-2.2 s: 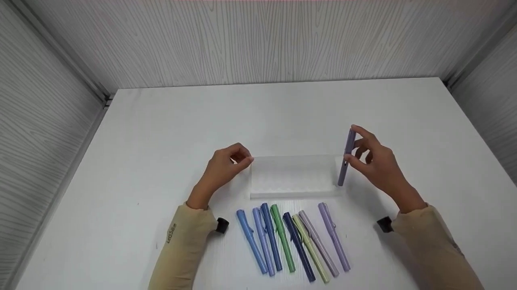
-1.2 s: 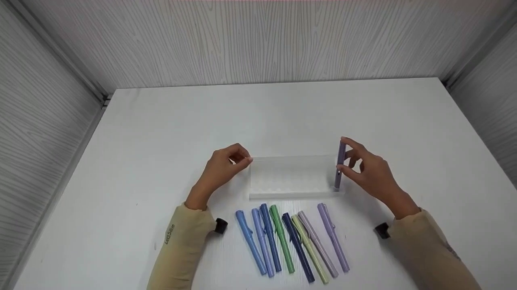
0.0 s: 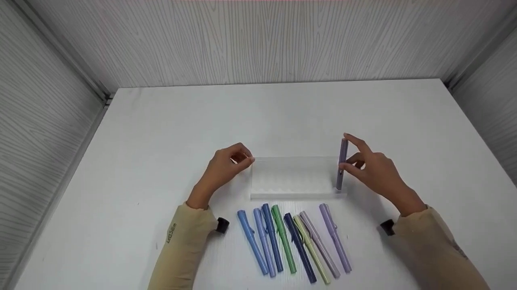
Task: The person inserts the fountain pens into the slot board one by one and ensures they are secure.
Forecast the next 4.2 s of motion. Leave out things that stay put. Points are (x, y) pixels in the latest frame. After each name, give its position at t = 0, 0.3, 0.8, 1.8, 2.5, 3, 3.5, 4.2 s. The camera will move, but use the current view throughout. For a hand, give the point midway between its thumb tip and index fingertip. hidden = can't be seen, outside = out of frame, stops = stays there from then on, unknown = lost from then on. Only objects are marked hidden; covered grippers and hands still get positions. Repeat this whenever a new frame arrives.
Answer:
right hand: (340, 149) (344, 152) (331, 183) (326, 211) (326, 212) (325, 213) (323, 214) (329, 205)

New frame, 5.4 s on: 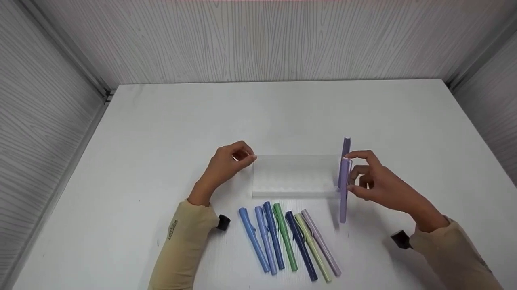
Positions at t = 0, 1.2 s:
lavender fountain pen: (344, 189) (344, 164)
right hand: (343, 169) (347, 146)

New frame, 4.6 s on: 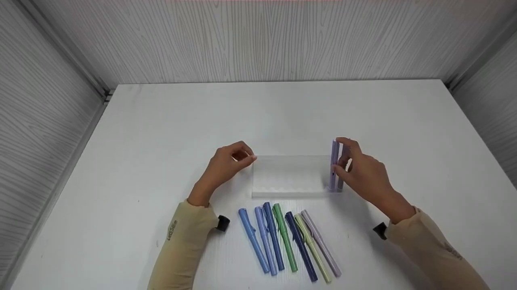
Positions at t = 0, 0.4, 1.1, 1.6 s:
right hand: (333, 150) (333, 149) (329, 159) (319, 173)

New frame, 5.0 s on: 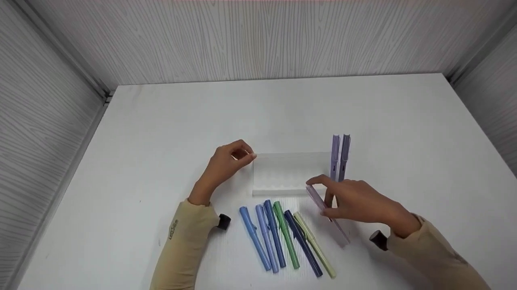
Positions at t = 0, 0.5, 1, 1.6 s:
pale pink fountain pen: (328, 214) (324, 194) (326, 177) (326, 167)
right hand: (311, 196) (314, 176) (321, 159) (325, 151)

